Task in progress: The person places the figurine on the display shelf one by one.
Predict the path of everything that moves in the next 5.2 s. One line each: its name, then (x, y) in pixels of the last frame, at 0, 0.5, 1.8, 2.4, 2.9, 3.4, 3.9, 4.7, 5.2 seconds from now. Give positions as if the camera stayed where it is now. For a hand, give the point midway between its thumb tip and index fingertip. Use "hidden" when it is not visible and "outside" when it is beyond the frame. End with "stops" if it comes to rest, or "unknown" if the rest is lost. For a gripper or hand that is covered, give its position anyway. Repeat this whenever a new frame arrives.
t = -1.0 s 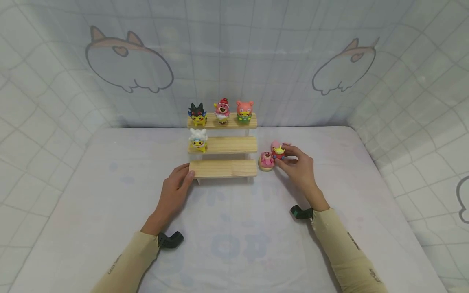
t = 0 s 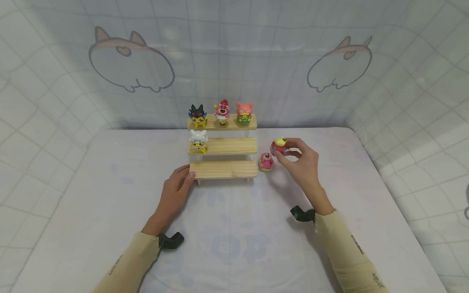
green alien figurine in red: (279, 146) (262, 143) (223, 138) stops
right hand: (274, 148) (258, 145) (216, 139) (216, 140) (222, 142) (260, 142) (262, 153) (260, 161) (260, 162)

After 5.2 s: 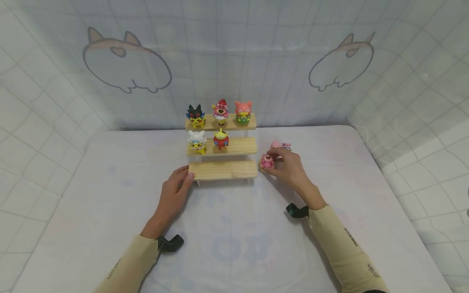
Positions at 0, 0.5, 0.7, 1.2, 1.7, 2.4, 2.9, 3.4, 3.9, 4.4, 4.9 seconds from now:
pink bear figurine on round base: (267, 162) (275, 151) (276, 149) (272, 148) (258, 146) (245, 145) stops
right hand: (261, 163) (269, 151) (272, 148) (268, 147) (252, 147) (239, 144) (240, 143) (267, 133) (286, 135) (282, 144) (280, 147)

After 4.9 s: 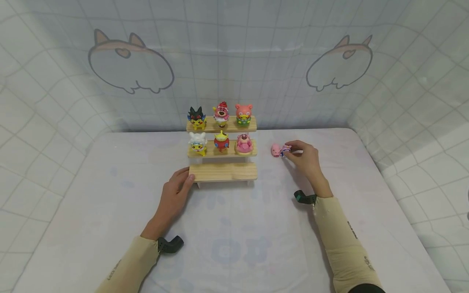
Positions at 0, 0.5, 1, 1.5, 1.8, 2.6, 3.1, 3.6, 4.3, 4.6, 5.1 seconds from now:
small purple figurine with pink hat: (286, 151) (290, 147) (284, 141) (271, 149) (262, 153) (233, 168) (231, 170) (222, 170) stops
right hand: (280, 149) (284, 144) (278, 140) (263, 149) (254, 155) (223, 169) (222, 171) (214, 170) (212, 170) (216, 173) (240, 177)

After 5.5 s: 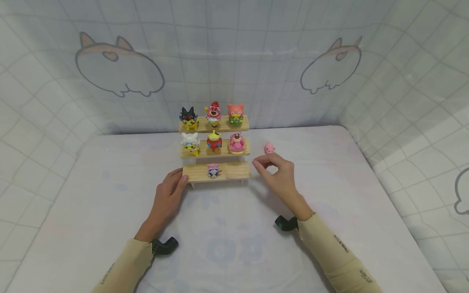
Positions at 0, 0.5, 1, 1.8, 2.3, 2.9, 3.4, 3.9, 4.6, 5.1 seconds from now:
small pink pig figurine: (269, 148) (269, 148) (269, 148) (269, 148) (269, 148) (269, 151) (261, 157) (257, 159) (239, 169) (238, 168)
right hand: (250, 163) (264, 153) (268, 151) (265, 145) (265, 146) (264, 150) (255, 157) (251, 160) (232, 171) (233, 171)

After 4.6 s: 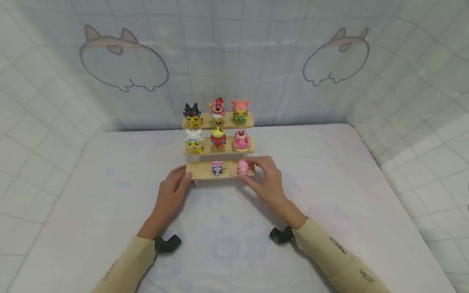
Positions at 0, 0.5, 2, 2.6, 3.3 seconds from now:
right hand: (235, 169) (236, 169) (281, 160) stops

